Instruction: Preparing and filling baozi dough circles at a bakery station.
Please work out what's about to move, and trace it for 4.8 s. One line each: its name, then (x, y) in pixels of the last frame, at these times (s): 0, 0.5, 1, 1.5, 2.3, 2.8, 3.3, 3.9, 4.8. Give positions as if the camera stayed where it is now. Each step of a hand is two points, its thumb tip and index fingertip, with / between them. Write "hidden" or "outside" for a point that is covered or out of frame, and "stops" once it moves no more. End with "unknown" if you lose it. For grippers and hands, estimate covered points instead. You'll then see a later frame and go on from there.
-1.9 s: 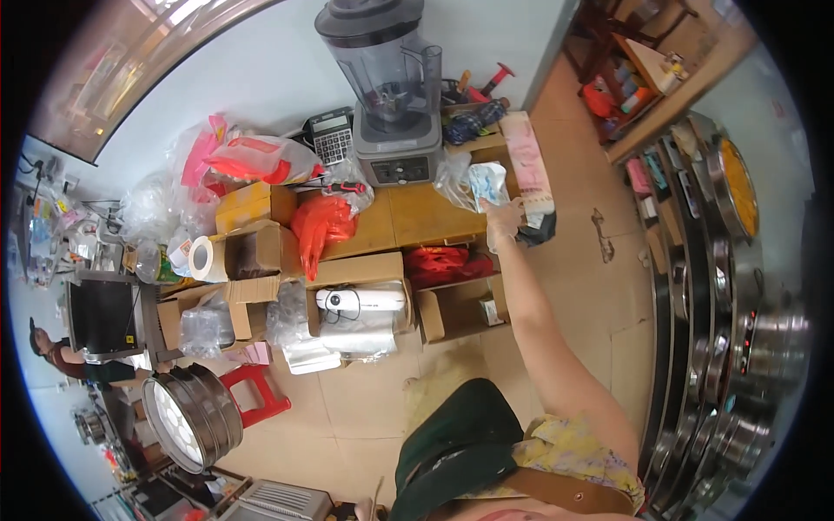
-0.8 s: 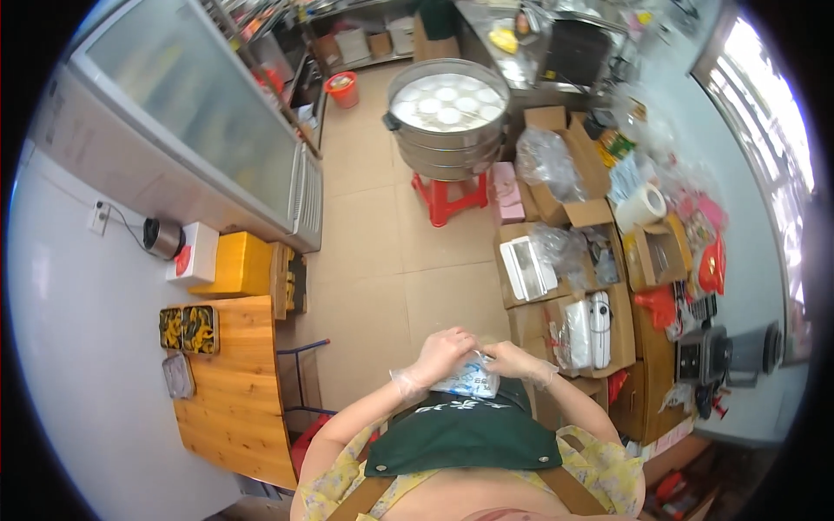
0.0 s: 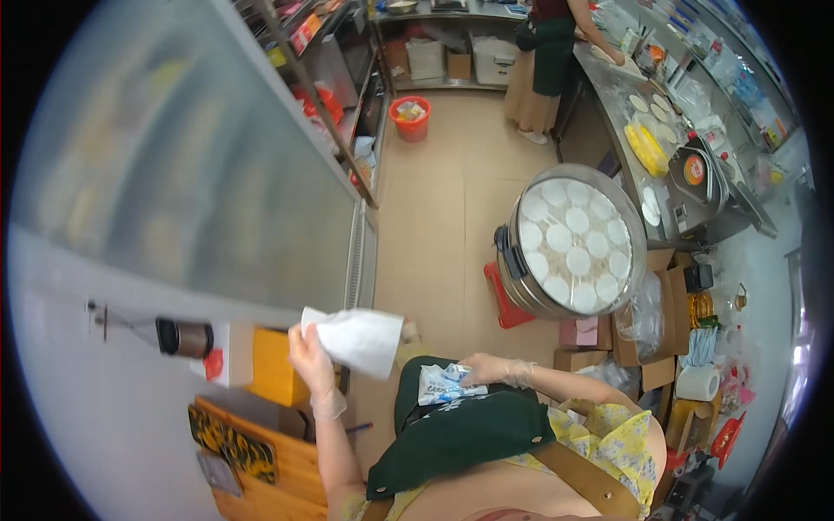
blue and white tissue pack: (446, 384) (446, 227) (507, 110) (577, 105) (753, 90) (669, 18) (681, 27) stops
white paper tissue: (357, 340) (400, 156) (433, 72) (535, 71) (615, 83) (616, 69) (629, 84) (632, 88) (629, 103)
left hand: (309, 326)/(314, 331) (386, 136)/(388, 134) (430, 54)/(431, 53) (540, 64)/(542, 65) (612, 79)/(613, 79) (615, 67)/(616, 69) (626, 78)/(626, 83) (628, 87)/(628, 93) (626, 91)/(624, 97)
right hand: (461, 385)/(453, 375) (455, 238)/(455, 237) (515, 118)/(518, 119) (581, 110)/(585, 119) (752, 92)/(753, 99) (679, 22)/(681, 29) (789, 229)/(792, 244) (624, 80)/(640, 84) (675, 212)/(674, 215)

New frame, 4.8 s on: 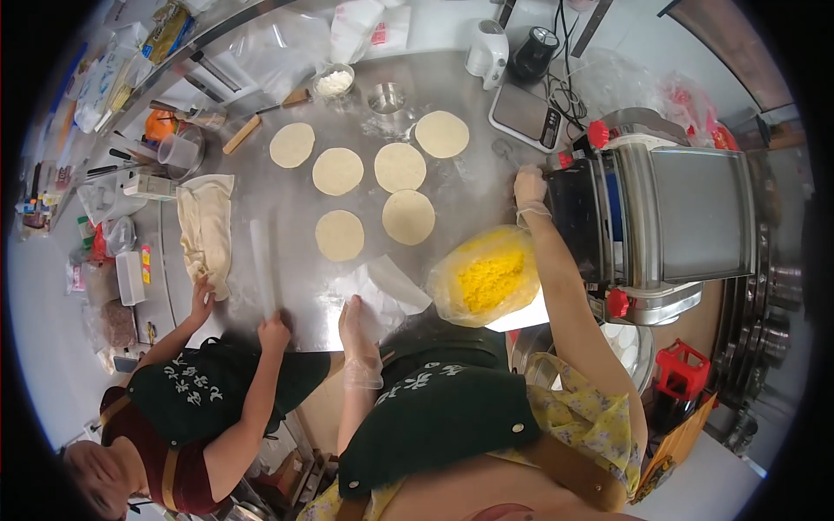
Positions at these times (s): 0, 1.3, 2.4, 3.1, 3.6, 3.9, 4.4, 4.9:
white paper tissue: (380, 289) (415, 244) (392, 258) (394, 280) (421, 264) (484, 282) (718, 281) (527, 267)
metal spoon: hidden hidden (401, 275) (401, 282) (436, 278) hidden hidden hidden
left hand: (354, 298)/(362, 295) (411, 246)/(413, 227) (393, 263)/(396, 247) (387, 274)/(395, 268) (413, 244)/(423, 242) (393, 176)/(400, 177) (455, 207)/(460, 181) (501, 253)/(528, 232)
right hand: (524, 173)/(526, 175) (421, 285)/(417, 275) (428, 284)/(422, 274) (426, 290)/(419, 284) (430, 282)/(420, 281) (485, 318)/(479, 316) (690, 321)/(694, 302) (529, 292)/(522, 280)

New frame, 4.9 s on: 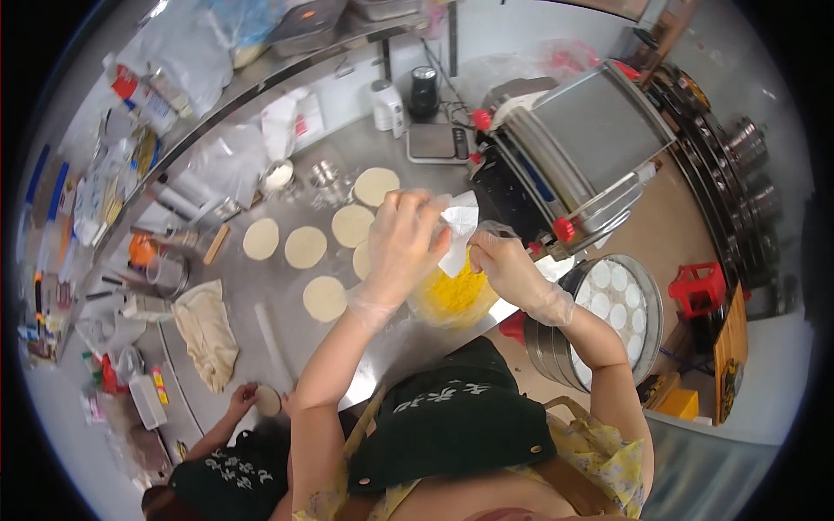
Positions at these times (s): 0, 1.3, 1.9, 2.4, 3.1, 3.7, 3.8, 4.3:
white paper tissue: (457, 228) (374, 253) (359, 260) (362, 270) (383, 261) (434, 173) stops
metal spoon: hidden (385, 276) (381, 271) (372, 244) (471, 248) (485, 271) (479, 270) (480, 279)
plastic-lined tub of yellow filling: (455, 288) (455, 288) (455, 288) (455, 288) (455, 288) (466, 274) (462, 280) (460, 277)
left hand: (437, 232)/(443, 201) (356, 260)/(356, 246) (362, 253)/(379, 253) (365, 267)/(373, 256) (390, 261)/(399, 269) (449, 286)/(455, 262) (431, 291)/(438, 267) (415, 292)/(421, 273)
right hand: (478, 255)/(469, 249) (406, 301)/(395, 301) (397, 292)/(388, 290) (408, 265)/(402, 250) (486, 280)/(479, 272) (512, 292)/(505, 278) (508, 290)/(499, 277) (487, 283)/(491, 279)

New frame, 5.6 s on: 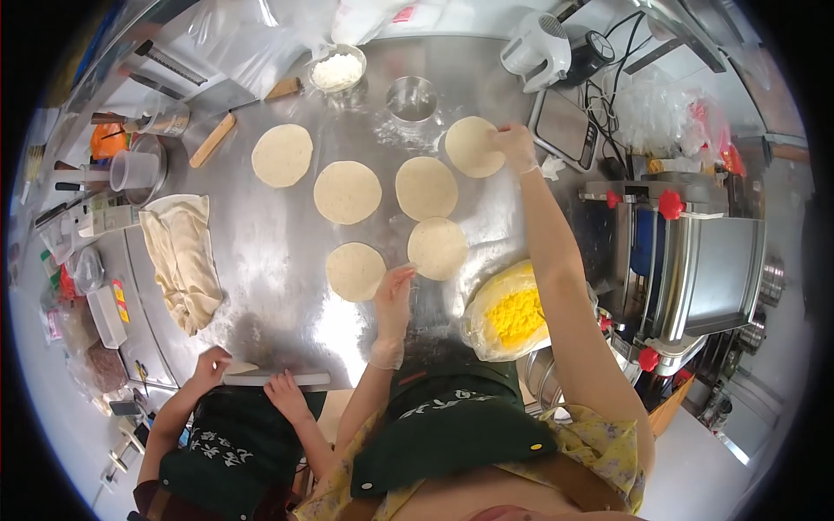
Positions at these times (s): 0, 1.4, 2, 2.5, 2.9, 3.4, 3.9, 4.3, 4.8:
metal spoon: hidden (535, 304) (539, 289) (525, 299) (530, 306) (520, 313) (514, 319) (539, 293) (523, 292)
round dough wrapper: (474, 146) (461, 339) (488, 336) (490, 327) (493, 319) (520, 310) (516, 320) (503, 318) (500, 318)
left hand: (409, 279)/(414, 272) (428, 307)/(453, 286) (458, 310)/(479, 298) (462, 299)/(483, 288) (469, 292)/(484, 282) (499, 284)/(513, 278) (499, 285)/(516, 283) (481, 284)/(499, 281) (476, 284)/(493, 280)
right hand: (493, 134)/(503, 133) (540, 315)/(539, 309) (543, 312)/(543, 298) (531, 304)/(524, 298) (541, 321)/(534, 311) (524, 347)/(530, 329) (524, 345)/(521, 332) (543, 321)/(544, 306) (530, 307)/(523, 299)

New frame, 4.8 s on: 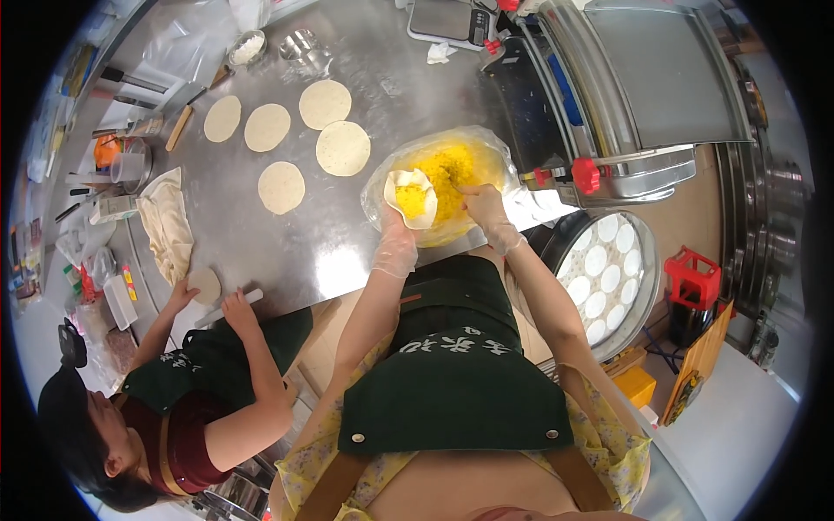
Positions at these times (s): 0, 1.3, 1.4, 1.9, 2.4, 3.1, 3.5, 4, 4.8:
metal spoon: (456, 184) (438, 185) (458, 184) (452, 183) (455, 193) (459, 205) (463, 199) (445, 187) (450, 191)
round dough wrapper: (410, 198) (432, 181) (432, 185) (425, 188) (411, 189) (409, 200) (413, 196) (440, 184) (431, 190)
left hand: (388, 177)/(408, 171) (413, 160)/(435, 157) (412, 161)/(434, 159) (403, 163)/(426, 161) (390, 165)/(415, 163) (388, 174)/(412, 173) (393, 171)/(416, 168) (416, 162)/(442, 162) (415, 163)/(436, 165)
right hand: (468, 197)/(461, 193) (461, 227)/(456, 200) (468, 219)/(465, 194) (474, 220)/(471, 199) (504, 267)/(496, 246) (471, 214)/(464, 205) (476, 218)/(468, 206) (451, 233)/(452, 207) (470, 232)/(467, 211)

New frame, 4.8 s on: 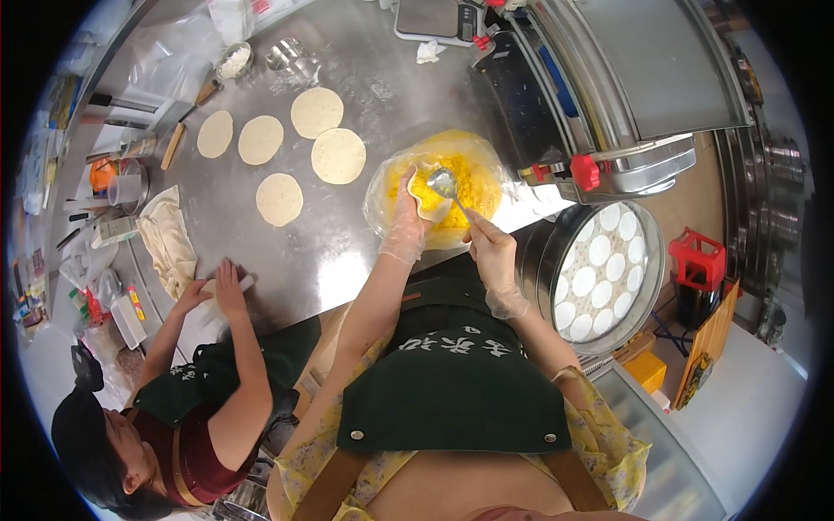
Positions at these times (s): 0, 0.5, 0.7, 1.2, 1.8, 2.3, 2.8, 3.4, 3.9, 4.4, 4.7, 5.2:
metal spoon: (450, 193) (439, 207) (461, 188) (450, 179) stops
round dough wrapper: (430, 191) (427, 190) (418, 192) (419, 190) (416, 197) (419, 205) (422, 208) (428, 212) (434, 212) (441, 209) stops
left hand: (412, 165)/(434, 165) (408, 166)/(434, 166) (400, 169)/(425, 166) (394, 165)/(428, 162) (388, 175)/(420, 163) (390, 182)/(423, 169) (394, 185)/(426, 171) (400, 187)/(430, 175) (404, 187)/(436, 178) (446, 203)/(441, 185) (448, 204)/(445, 186) (451, 205)/(449, 189)
right hand: (472, 232)/(468, 211) (465, 240)/(459, 222) (481, 230)/(476, 207) (448, 218)/(450, 202) (446, 215)/(449, 208) (447, 219)/(447, 205) (452, 220)/(452, 207) (459, 219)/(455, 204) (464, 217)/(462, 202) (468, 215)/(463, 197) (468, 216)/(468, 204) (468, 217)/(464, 204)

